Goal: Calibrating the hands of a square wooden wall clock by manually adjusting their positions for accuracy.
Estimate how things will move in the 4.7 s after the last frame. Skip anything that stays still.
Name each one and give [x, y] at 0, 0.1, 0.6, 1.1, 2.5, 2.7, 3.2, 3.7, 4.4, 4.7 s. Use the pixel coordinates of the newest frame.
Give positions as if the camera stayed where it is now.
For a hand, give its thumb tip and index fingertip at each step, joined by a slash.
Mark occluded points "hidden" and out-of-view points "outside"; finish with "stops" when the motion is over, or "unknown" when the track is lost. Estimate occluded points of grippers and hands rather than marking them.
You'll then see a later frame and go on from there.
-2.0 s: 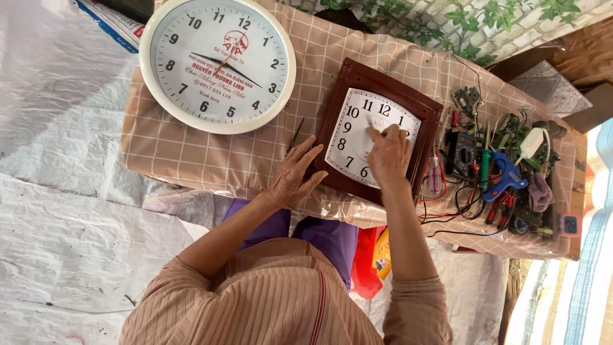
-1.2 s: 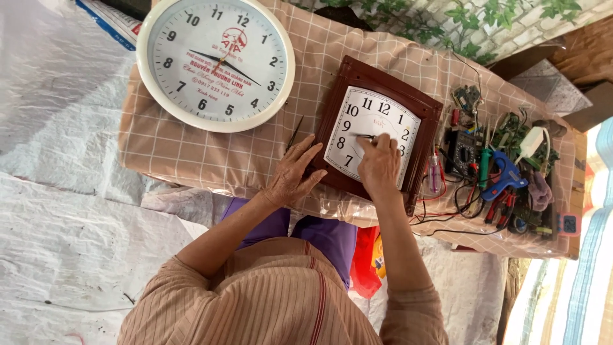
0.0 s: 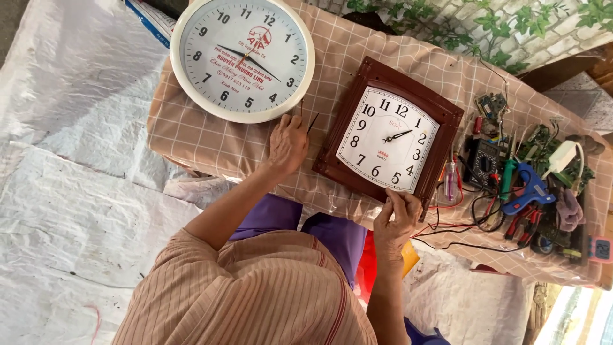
long black minute hand: [312, 124] [312, 124] [312, 124] [300, 138] [388, 171] [387, 172] [384, 177] [389, 154] [391, 148] [391, 147]
left hand: [310, 135]/[304, 135] [311, 138]/[302, 137] [298, 140]/[296, 132] [302, 134]/[301, 132] [376, 159]/[374, 160] [374, 160]/[374, 160] [373, 163]/[373, 161] [381, 142]/[380, 144] [383, 134]/[377, 135] [383, 134]/[378, 134]
right hand: [391, 199]/[385, 190] [389, 201]/[383, 191] [389, 204]/[385, 193] [390, 203]/[386, 192] [389, 178]/[392, 171] [382, 172]/[386, 167] [378, 171]/[377, 173] [389, 159]/[389, 153] [392, 152]/[390, 145] [393, 152]/[391, 144]

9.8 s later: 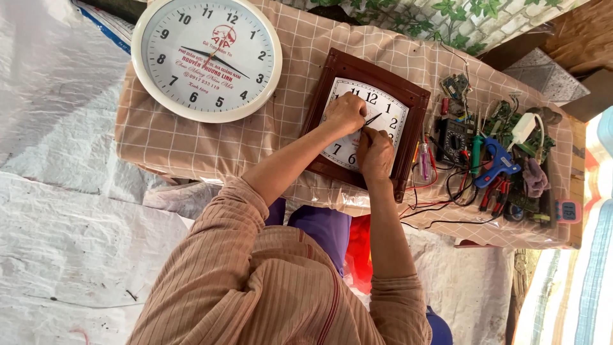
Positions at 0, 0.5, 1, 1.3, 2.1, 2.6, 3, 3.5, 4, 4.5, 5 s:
short black hour hand: [374, 119] [374, 119] [374, 119] [374, 119] [377, 128] [369, 134] stops
long black minute hand: [362, 138] [360, 141] hidden hidden hidden hidden hidden [367, 110] [373, 113] hidden hidden
right hand: [364, 135]/[361, 130] [366, 138]/[364, 129] [367, 138]/[364, 130] [371, 137]/[365, 125] [370, 139]/[364, 128] [368, 140]/[365, 129] [366, 139]/[365, 127] [365, 141]/[366, 127] [370, 137]/[368, 126] [381, 138]/[371, 125] [374, 144]/[369, 127]

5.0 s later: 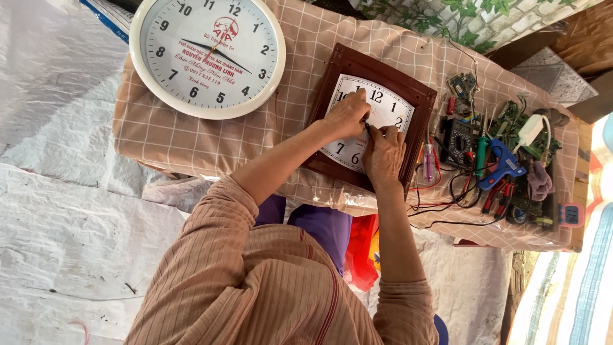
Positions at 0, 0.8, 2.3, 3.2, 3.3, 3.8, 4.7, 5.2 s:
long black minute hand: hidden hidden hidden hidden hidden hidden [353, 113] [370, 110]
left hand: [362, 122]/[360, 119] [360, 123]/[363, 120] [358, 121]/[357, 122] [357, 124]/[353, 129] [357, 120]/[353, 128] [356, 126]/[361, 120] [353, 136]/[358, 132] [352, 152]/[355, 149]
right hand: [374, 144]/[370, 126] [374, 141]/[369, 129] [370, 127]/[373, 130] stops

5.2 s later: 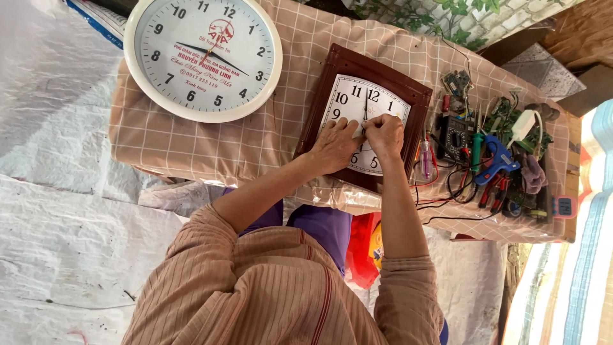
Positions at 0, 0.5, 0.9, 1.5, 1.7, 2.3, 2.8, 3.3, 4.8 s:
long black minute hand: [366, 105] [371, 108] [369, 124] [366, 147] [364, 148] [356, 140] [353, 134] [351, 131] [353, 114]
left hand: [349, 148]/[352, 145] [350, 150]/[354, 144] [349, 151]/[350, 146] [349, 148]/[351, 145] [348, 149]/[351, 147] [347, 157]/[342, 156] [359, 168]/[347, 142] [359, 166]/[343, 137] [360, 167]/[345, 135]

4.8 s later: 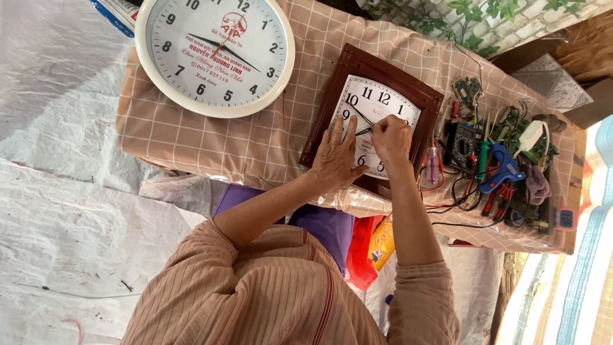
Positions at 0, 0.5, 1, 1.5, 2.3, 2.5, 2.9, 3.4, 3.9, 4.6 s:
long black minute hand: [361, 115] [365, 113] [381, 126] [362, 136] [358, 133] [358, 133] [356, 131] [357, 128] [356, 127] [371, 107]
left hand: [367, 168]/[352, 136] [366, 168]/[352, 137] [366, 169]/[352, 137] [364, 168]/[351, 135] [364, 169]/[345, 137] [364, 167]/[345, 135] [372, 172]/[356, 152] [372, 161]/[359, 132] [368, 158]/[355, 132] [367, 156]/[355, 128]

